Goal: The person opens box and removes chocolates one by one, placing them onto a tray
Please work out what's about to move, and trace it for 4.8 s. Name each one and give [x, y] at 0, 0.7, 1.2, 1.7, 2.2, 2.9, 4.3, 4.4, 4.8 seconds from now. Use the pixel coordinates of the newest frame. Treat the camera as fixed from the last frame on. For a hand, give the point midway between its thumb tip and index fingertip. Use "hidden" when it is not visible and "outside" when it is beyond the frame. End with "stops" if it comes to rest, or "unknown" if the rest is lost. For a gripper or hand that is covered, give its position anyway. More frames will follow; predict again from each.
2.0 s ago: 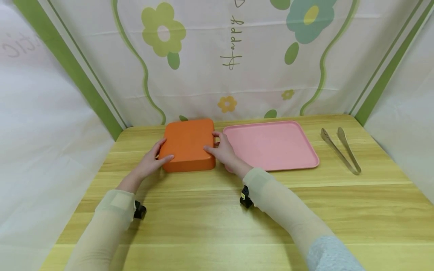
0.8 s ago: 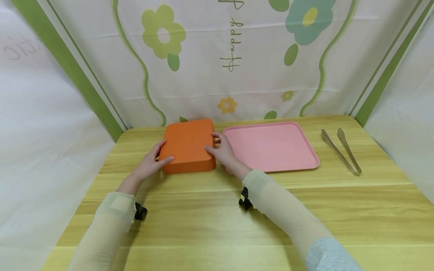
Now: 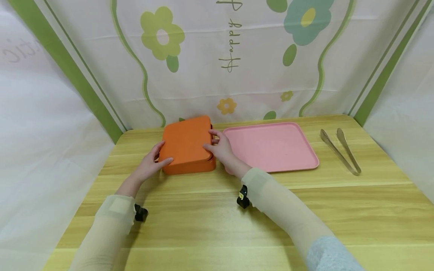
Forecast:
orange square box lid: [186, 140] [185, 140] [184, 140] [182, 141] [182, 146] [184, 163] [188, 203] stops
left hand: [166, 149] [160, 146] [158, 146] [154, 145] [156, 147] [155, 162] [158, 194] stops
right hand: [205, 138] [205, 136] [205, 136] [204, 136] [206, 140] [209, 150] [215, 187] stops

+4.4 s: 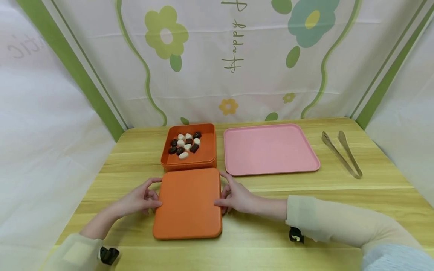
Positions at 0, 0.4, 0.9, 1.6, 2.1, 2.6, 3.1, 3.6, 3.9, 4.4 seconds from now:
left hand: [160, 193] [161, 193] [161, 193] [161, 192] [161, 190] [151, 178] [150, 155] [160, 154] [163, 156] [164, 154]
right hand: [215, 187] [215, 187] [214, 186] [214, 187] [217, 185] [222, 182] [237, 178] [257, 173] [266, 168] [283, 162]

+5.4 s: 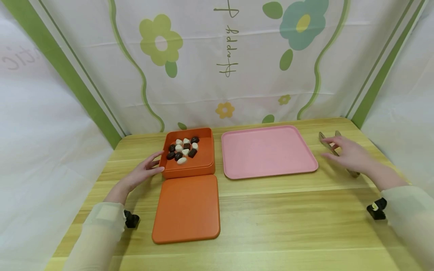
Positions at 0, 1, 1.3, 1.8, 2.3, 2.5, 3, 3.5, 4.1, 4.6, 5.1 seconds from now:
metal tongs: [337, 152] [337, 152] [341, 155] [340, 155] [340, 153] [340, 152] [337, 149] [332, 143] [322, 129] [295, 125] [269, 126]
right hand: [325, 147] [339, 143] [338, 143] [343, 150] [344, 152] [343, 152] [340, 151] [339, 145] [330, 132] [300, 126] [274, 127]

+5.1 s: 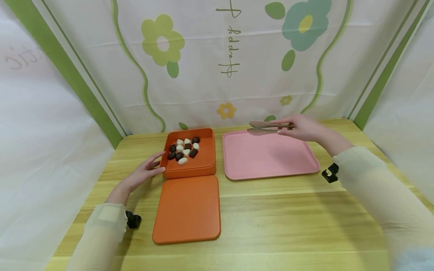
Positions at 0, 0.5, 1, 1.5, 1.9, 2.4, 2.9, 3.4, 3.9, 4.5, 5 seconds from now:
metal tongs: [271, 127] [249, 127] [228, 126] [210, 134] [201, 145] [191, 152] [189, 155] [189, 156] [190, 153] [201, 139] [218, 133]
oval white chocolate: [182, 160] [182, 160] [182, 160] [182, 160] [182, 160] [182, 160] [182, 160] [182, 160] [182, 156] [191, 144] [208, 136]
right hand: [275, 128] [252, 127] [230, 127] [213, 132] [205, 143] [195, 151] [194, 153] [193, 155] [194, 150] [205, 138] [222, 132]

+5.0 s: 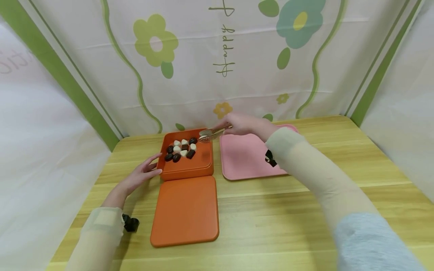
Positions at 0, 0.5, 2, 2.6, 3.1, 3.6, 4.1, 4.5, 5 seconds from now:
metal tongs: [214, 133] [230, 129] [241, 135] [242, 134] [236, 128] [227, 124] [212, 133] [201, 144] [197, 148]
oval white chocolate: [204, 137] [219, 133] [233, 139] [233, 140] [233, 140] [233, 140] [233, 140] hidden hidden
right hand: [218, 132] [235, 129] [247, 134] [247, 133] [242, 127] [232, 124] [214, 131] [204, 142] [201, 145]

